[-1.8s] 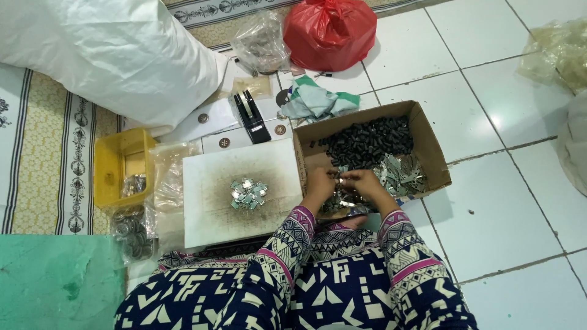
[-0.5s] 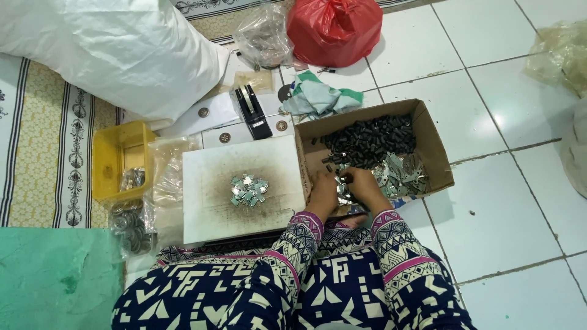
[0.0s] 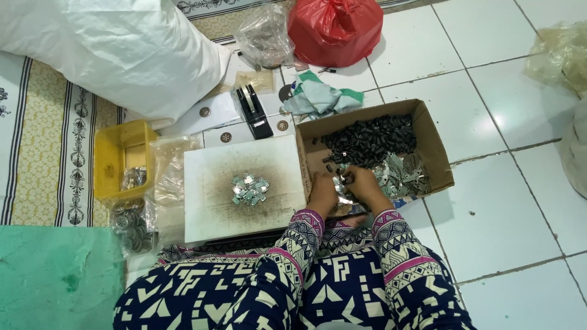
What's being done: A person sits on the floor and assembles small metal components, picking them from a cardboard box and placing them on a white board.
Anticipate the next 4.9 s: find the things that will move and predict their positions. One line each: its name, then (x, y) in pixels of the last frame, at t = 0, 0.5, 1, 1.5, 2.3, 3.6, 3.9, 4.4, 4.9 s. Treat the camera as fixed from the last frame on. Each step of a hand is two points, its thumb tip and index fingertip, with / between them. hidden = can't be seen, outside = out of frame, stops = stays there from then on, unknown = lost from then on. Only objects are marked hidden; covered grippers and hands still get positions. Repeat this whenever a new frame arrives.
handful of small metal plates: hidden hidden (341, 185) (341, 187) (342, 188) (346, 168) stops
left hand: (333, 195)/(327, 183) (335, 194)/(330, 186) (334, 193)/(331, 191) (337, 196)/(334, 195) (339, 193)/(337, 192) (346, 170)/(340, 163) (343, 170)/(337, 164) (336, 163)/(336, 161) (344, 163)/(338, 162)
right hand: (344, 192)/(343, 178) (349, 188)/(346, 171) (345, 196)/(336, 173) (350, 193)/(335, 178) (345, 196)/(335, 178) (351, 170)/(355, 150) (351, 170)/(356, 149) (357, 158)/(355, 152) (346, 173)/(351, 151)

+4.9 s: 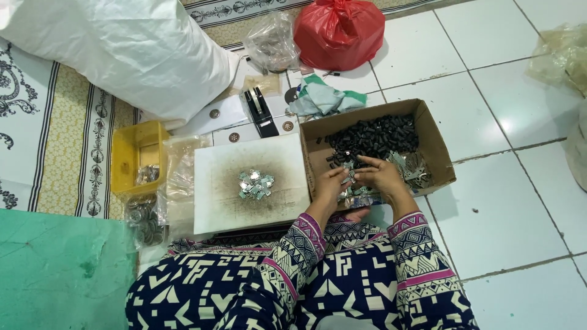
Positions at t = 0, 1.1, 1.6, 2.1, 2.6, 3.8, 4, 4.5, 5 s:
handful of small metal plates: (349, 174) (349, 173) (346, 175) (267, 187) (245, 194) hidden hidden hidden hidden
left hand: (349, 169)/(343, 168) (349, 175)/(335, 170) (341, 171)/(332, 169) (258, 181)/(256, 174) (223, 185)/(225, 174) (340, 207)/(334, 186) (338, 204)/(335, 190) (339, 200)/(337, 197) (341, 198)/(338, 192)
right hand: (351, 178)/(356, 157) (352, 179)/(357, 156) (351, 175)/(356, 160) (280, 188)/(274, 164) (268, 183)/(256, 162) (351, 179)/(343, 164) (372, 176)/(373, 158) (392, 179)/(398, 163) (358, 188)/(347, 174)

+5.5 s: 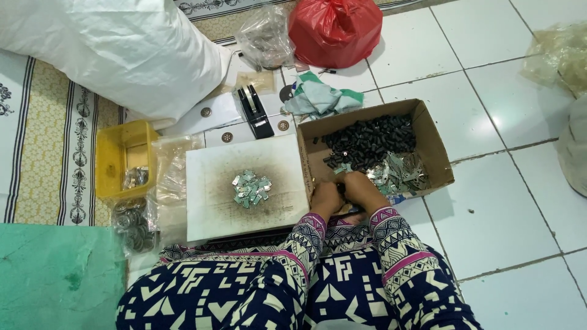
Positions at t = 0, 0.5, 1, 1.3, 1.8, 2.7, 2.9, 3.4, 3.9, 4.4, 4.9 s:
handful of small metal plates: (341, 188) (342, 190) (349, 175) (347, 172) (345, 171) (341, 171) (320, 173) (251, 183) (252, 190) (261, 191) hidden
left hand: (335, 195)/(332, 196) (337, 199)/(334, 197) (348, 180)/(343, 176) (350, 176)/(346, 176) (338, 173)/(338, 174) (338, 171)/(337, 170) (317, 172)/(316, 171) (251, 184)/(250, 181) (244, 188)/(239, 176) (255, 188)/(256, 179) (326, 190)/(329, 181)
right hand: (344, 190)/(337, 185) (348, 198)/(347, 194) (354, 178)/(356, 169) (354, 172)/(355, 163) (361, 151)/(354, 158) (358, 156)/(349, 153) (338, 158)/(332, 153) (249, 182)/(248, 170) (248, 212)/(254, 193) (415, 179)/(424, 160) (439, 183)/(447, 183)

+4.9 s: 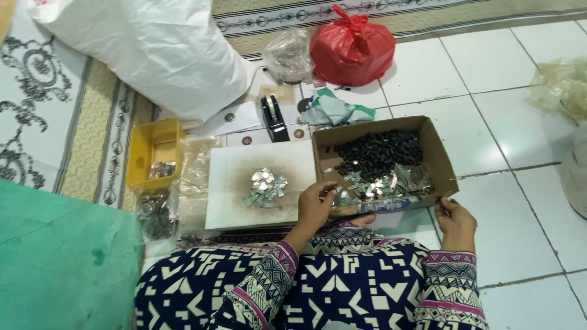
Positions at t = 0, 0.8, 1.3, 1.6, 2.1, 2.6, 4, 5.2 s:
left hand: (334, 191)/(337, 183) (339, 195)/(336, 185) (346, 204)/(342, 203) (350, 205)/(345, 204) (344, 197)/(339, 190) (345, 205)/(338, 195) (354, 183)/(353, 178) (349, 179)/(349, 178)
right hand: (442, 197)/(450, 198) (358, 192)/(349, 181) (355, 205)/(346, 191) (354, 204)/(355, 202) (354, 202)/(355, 202) (354, 200)/(356, 200) (360, 178)/(357, 175) (359, 179)/(356, 172)

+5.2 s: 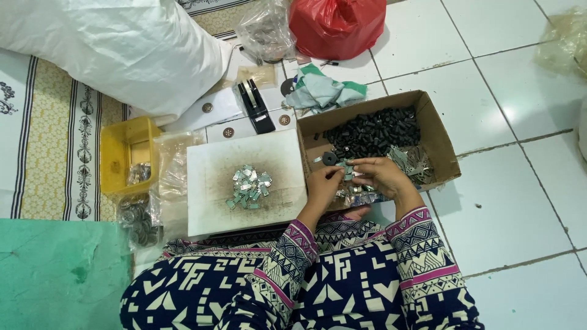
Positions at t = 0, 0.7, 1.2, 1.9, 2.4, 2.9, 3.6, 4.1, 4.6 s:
handful of small metal plates: (347, 171) (302, 190) (252, 190) (256, 187) hidden hidden hidden hidden hidden
left hand: (342, 170)/(342, 168) (298, 195)/(293, 187) (251, 193)/(250, 190) (247, 190)/(246, 182) (356, 187)/(359, 184) (346, 194)/(337, 181) (346, 197)/(343, 195) (351, 203)/(344, 199) (352, 199)/(346, 199)
right hand: (353, 170)/(349, 161) (301, 188)/(299, 181) (251, 194)/(251, 186) (323, 172)/(315, 162) (380, 192)/(379, 188) (364, 195)/(354, 183) (357, 195)/(358, 186) (358, 200)/(359, 194) (355, 197)/(356, 192)

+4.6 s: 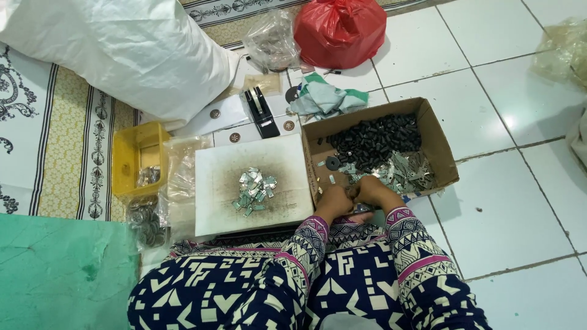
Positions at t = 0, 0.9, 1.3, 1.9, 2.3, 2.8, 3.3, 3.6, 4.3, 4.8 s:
handful of small metal plates: (352, 191) (354, 177) (355, 179) (355, 179) (357, 178) (340, 177) (258, 194) (249, 191) stops
left hand: (350, 203)/(344, 204) (351, 178)/(351, 175) (351, 175)/(351, 170) (349, 179)/(349, 167) (356, 181)/(354, 174) (339, 178)/(334, 175) (259, 201)/(254, 196) (247, 196)/(246, 191) (250, 190)/(247, 186) (229, 190)/(228, 177)
right hand: (353, 202)/(355, 197) (356, 174)/(356, 174) (357, 173)/(355, 173) (362, 184)/(354, 171) (362, 183)/(356, 160) (344, 179)/(345, 153) (260, 199)/(259, 178) (249, 196)/(250, 177) (250, 191)/(251, 174) (274, 178)/(266, 163)

